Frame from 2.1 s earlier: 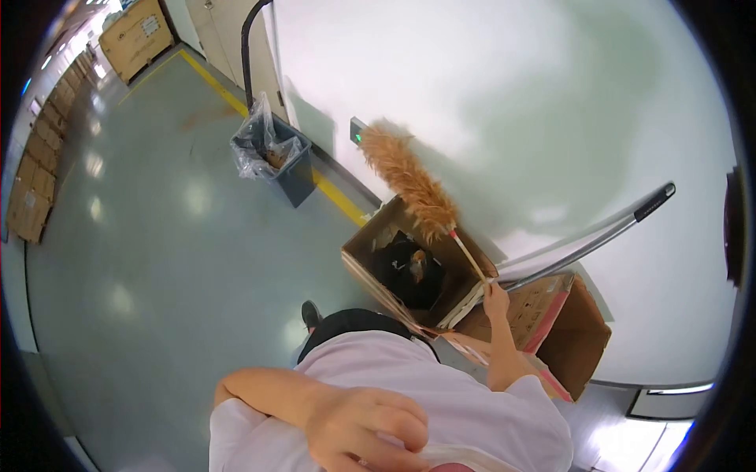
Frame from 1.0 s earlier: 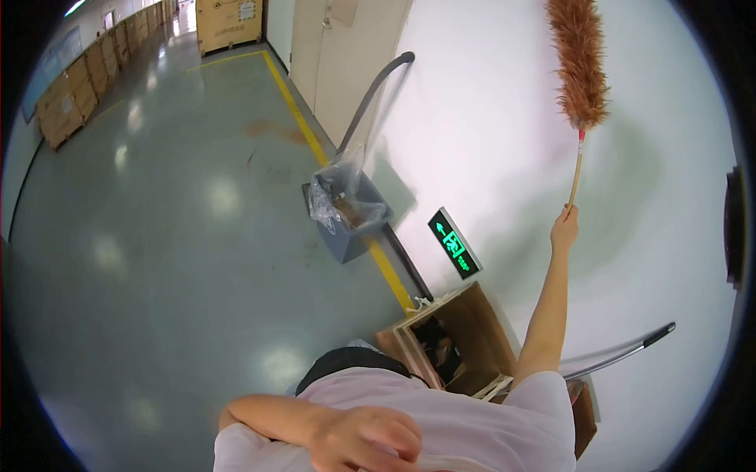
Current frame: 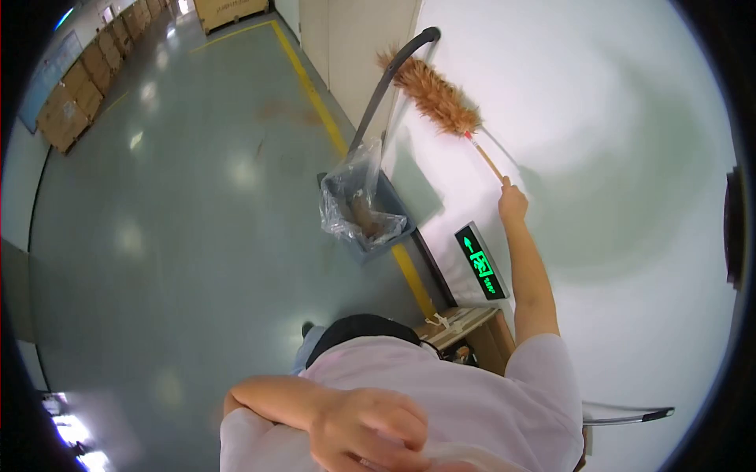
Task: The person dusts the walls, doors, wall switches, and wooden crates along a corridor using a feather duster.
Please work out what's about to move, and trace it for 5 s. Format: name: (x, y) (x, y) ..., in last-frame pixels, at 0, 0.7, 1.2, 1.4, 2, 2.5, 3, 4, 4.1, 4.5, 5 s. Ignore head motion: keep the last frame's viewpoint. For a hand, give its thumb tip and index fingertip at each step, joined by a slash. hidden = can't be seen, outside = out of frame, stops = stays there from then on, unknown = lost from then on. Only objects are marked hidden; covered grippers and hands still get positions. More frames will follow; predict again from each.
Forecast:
brown feather duster: (446, 106) (609, 90) (646, 3) (494, 19) (437, 44) hidden outside outside outside outside (329, 32)
left hand: outside (172, 463)/(203, 449) (124, 411)/(137, 407) (101, 396)/(115, 393) (85, 348)/(100, 352) (89, 254)/(103, 257) (119, 122)/(132, 126) (170, 40)/(186, 43) (168, 39)/(183, 42) (165, 32)/(171, 42) (158, 23)/(161, 29)
right hand: (504, 188)/(506, 182) (609, 304)/(617, 297) (575, 166)/(584, 158) (513, 189)/(521, 180) (487, 223)/(494, 215) (543, 77)/(552, 76) (462, 9)/(468, 9) outside outside outside (368, 37)/(371, 36)

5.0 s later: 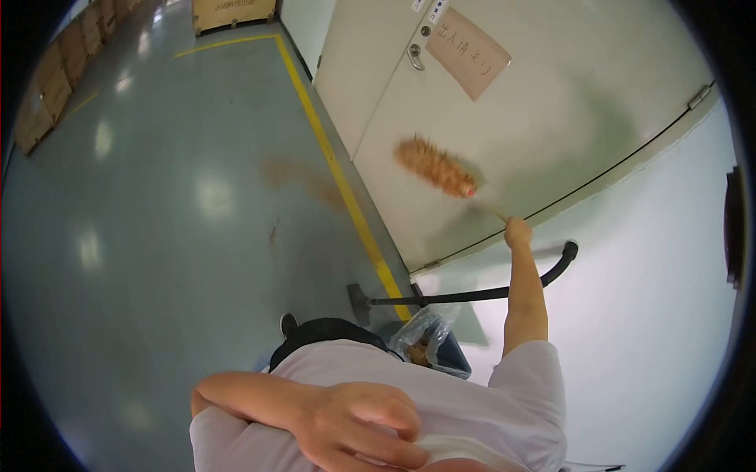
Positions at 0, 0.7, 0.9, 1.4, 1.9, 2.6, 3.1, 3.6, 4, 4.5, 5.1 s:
brown feather duster: (446, 175) (560, 36) (497, 49) (446, 83) (643, 84) (459, 16) (574, 6) outside outside outside (382, 82)
left hand: outside (311, 218)/(315, 239) (354, 135)/(357, 159) (431, 78)/(430, 95) (378, 40)/(388, 55) (278, 6)/(286, 18) outside/(251, 17) outside/(244, 13) outside/(258, 10) outside/(268, 7) outside/(253, 11)
right hand: (509, 225)/(510, 222) (536, 142)/(545, 139) (509, 160)/(515, 154) (488, 175)/(490, 174) (547, 167)/(545, 166) (444, 115)/(446, 119) (499, 101)/(498, 104) (548, 37)/(551, 40) outside/(561, 5) outside/(533, 0) (442, 97)/(446, 98)

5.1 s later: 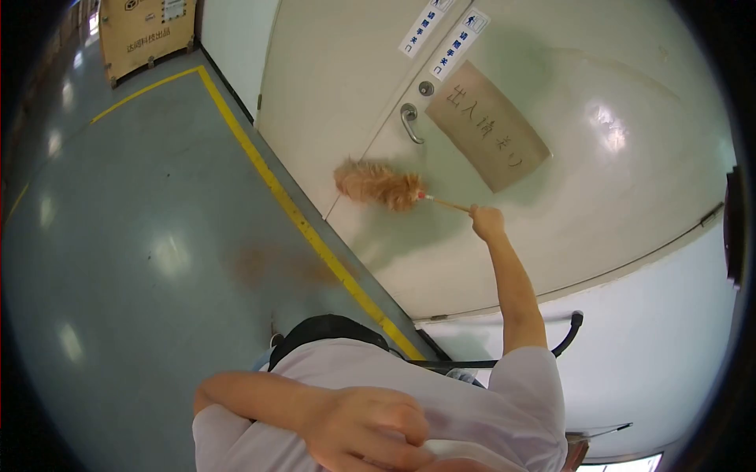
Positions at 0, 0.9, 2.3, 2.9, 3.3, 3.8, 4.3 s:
brown feather duster: (390, 188) (363, 179) (353, 42) outside outside outside outside
left hand: outside outside (255, 69)/(272, 88) (253, 37)/(262, 42) (214, 9)/(220, 12) (154, 5)/(158, 5) (155, 6)/(157, 6)
right hand: (473, 213)/(477, 212) (438, 214)/(443, 214) (445, 68)/(448, 67) outside (401, 26)/(399, 17) outside outside

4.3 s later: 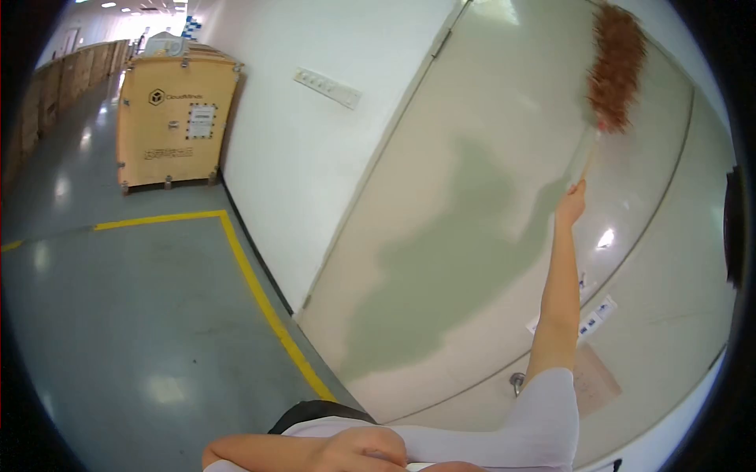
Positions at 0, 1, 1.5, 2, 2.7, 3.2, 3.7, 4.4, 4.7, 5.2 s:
brown feather duster: (613, 85) (400, 173) (357, 261) (470, 220) (376, 205) (401, 112) (321, 252) (390, 74) (312, 152) (297, 159)
left hand: outside (377, 436)/(380, 436) (398, 437)/(395, 445) (395, 463)/(382, 468) outside (315, 339)/(319, 346) (329, 257)/(333, 264) (276, 202)/(282, 214) (238, 171)/(243, 184) (185, 150)/(189, 160)
right hand: (573, 186)/(582, 180) (455, 263)/(456, 251) (432, 324)/(431, 316) (469, 333)/(474, 328) (440, 297)/(440, 293) (414, 204)/(418, 197) (380, 278)/(377, 276) (402, 155)/(406, 142) (358, 218)/(354, 208) (347, 216)/(344, 207)

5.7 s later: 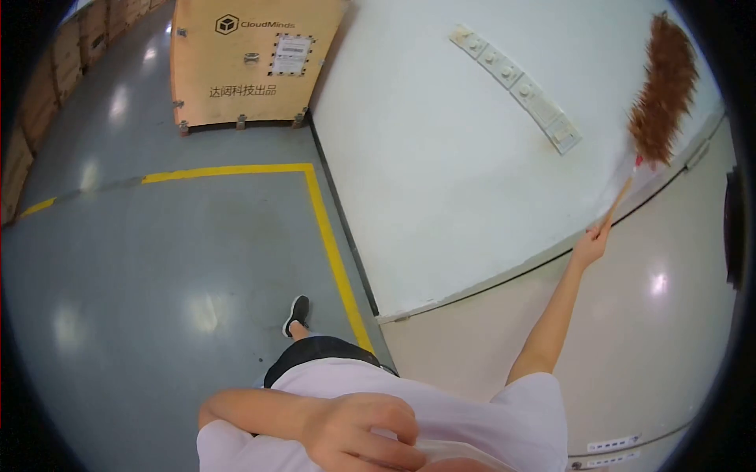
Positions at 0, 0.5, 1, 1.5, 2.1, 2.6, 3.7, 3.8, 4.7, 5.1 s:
brown feather duster: (659, 109) (420, 128) (569, 55) (570, 33) (370, 118) outside (358, 51) (376, 22) (378, 12) (343, 71)
left hand: outside (413, 230)/(412, 243) (435, 158)/(438, 176) (421, 129)/(425, 148) (356, 65)/(365, 78) (305, 27)/(314, 37) (319, 10)/(325, 13) (319, 3)/(324, 4) (312, 6)/(314, 6) (322, 42)/(323, 43)
right hand: (597, 227)/(610, 217) (476, 190)/(472, 182) (568, 163)/(576, 153) (544, 115)/(554, 106) (410, 150)/(412, 149) (448, 57)/(457, 53) (391, 85)/(392, 81) (404, 68)/(406, 64) (399, 58)/(399, 49) (370, 95)/(371, 93)

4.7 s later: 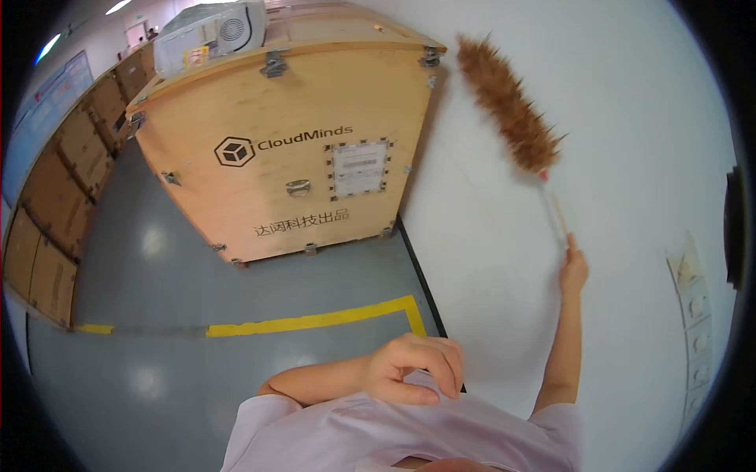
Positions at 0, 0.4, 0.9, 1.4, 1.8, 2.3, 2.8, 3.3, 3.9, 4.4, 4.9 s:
brown feather duster: (520, 122) (466, 254) (459, 165) (489, 88) (456, 151) (501, 190) outside outside (653, 187) (565, 62) (501, 266)
left hand: (438, 401)/(447, 396) (455, 354)/(457, 347) (457, 305)/(457, 302) (470, 184)/(471, 191) (466, 230)/(468, 235) (527, 260)/(524, 267) (503, 102)/(505, 103) (535, 81)/(534, 84) (535, 143)/(533, 142) (486, 119)/(483, 124) (432, 188)/(429, 183)
right hand: (570, 253)/(571, 234) (517, 324)/(518, 315) (442, 342)/(453, 324) (433, 373)/(436, 365) (460, 362)/(463, 356) (470, 354)/(471, 349) (465, 328)/(468, 323) (447, 314)/(450, 313) (467, 281)/(473, 277) (435, 176)/(450, 149) (409, 172)/(413, 143)

